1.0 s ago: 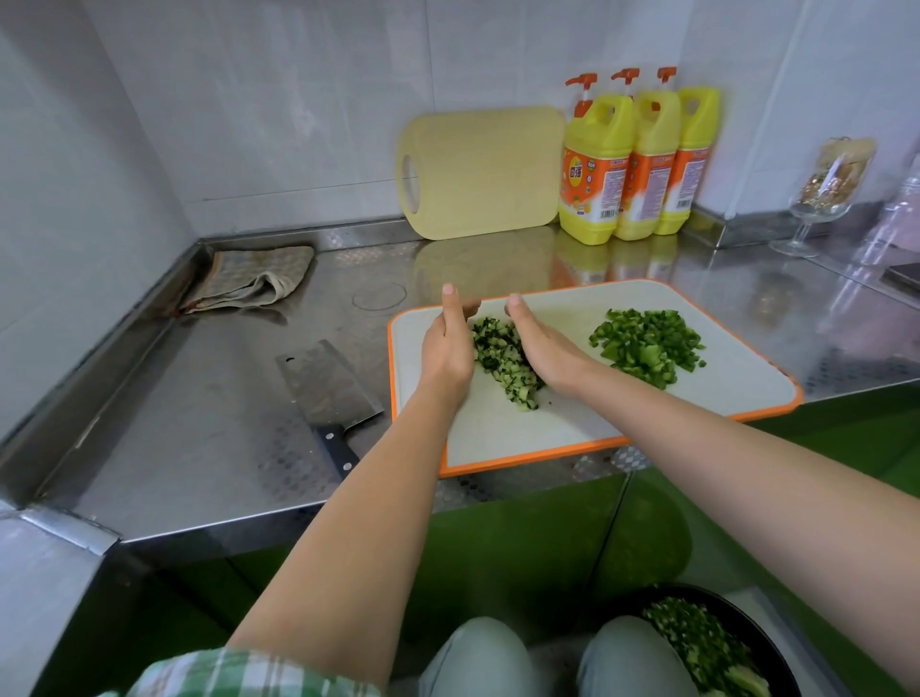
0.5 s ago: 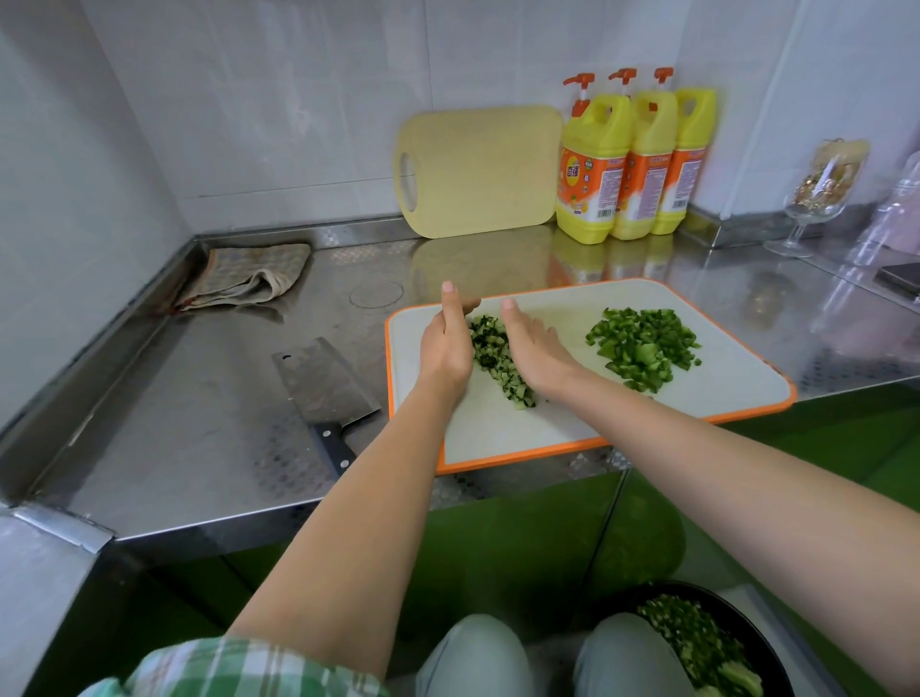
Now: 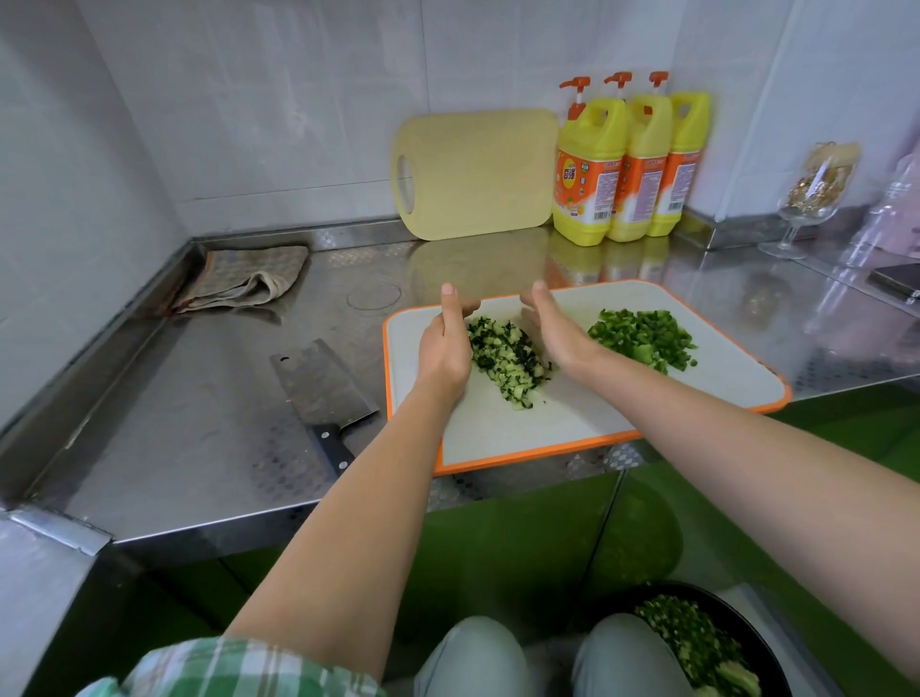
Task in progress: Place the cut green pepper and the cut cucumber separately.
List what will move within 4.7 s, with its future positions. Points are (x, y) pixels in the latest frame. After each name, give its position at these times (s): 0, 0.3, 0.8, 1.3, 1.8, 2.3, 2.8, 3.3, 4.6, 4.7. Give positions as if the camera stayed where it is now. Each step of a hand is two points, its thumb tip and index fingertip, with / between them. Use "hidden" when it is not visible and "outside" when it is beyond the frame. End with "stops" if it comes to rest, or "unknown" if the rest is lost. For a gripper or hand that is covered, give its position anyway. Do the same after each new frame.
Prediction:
pile of diced cucumber: (507, 359) (507, 360) (507, 360) (508, 360) (476, 347) (492, 362) (490, 363) (501, 364) (522, 387) (522, 387)
left hand: (443, 287)/(483, 301) (449, 289)/(486, 303) (452, 289)/(487, 305) (455, 293)/(480, 305) (436, 293)/(473, 304) (422, 293)/(466, 301) (415, 293)/(453, 302) (433, 291)/(466, 306) (538, 346)/(536, 345) (534, 342)/(535, 340)
right hand: (523, 278)/(518, 297) (551, 342)/(544, 352) (557, 325)/(556, 330) (558, 302)/(555, 288) (492, 319)/(518, 319) (481, 301)/(473, 317) (462, 290)/(444, 320) (527, 281)/(511, 301) (559, 351)/(556, 349) (569, 343)/(564, 346)

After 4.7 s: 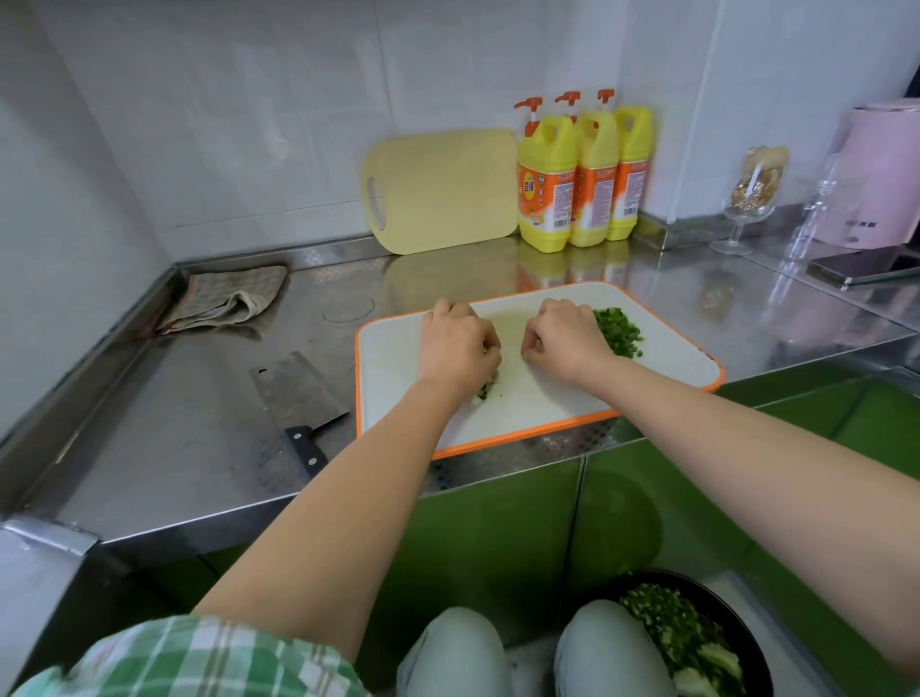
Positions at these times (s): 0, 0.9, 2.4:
pile of chopped green pepper: (615, 333) (594, 341) (586, 347)
left hand: (491, 342)/(493, 340) (505, 338)/(499, 334) (544, 276)/(553, 290)
right hand: (525, 342)/(522, 345) (543, 366)/(533, 348) (617, 280)/(601, 289)

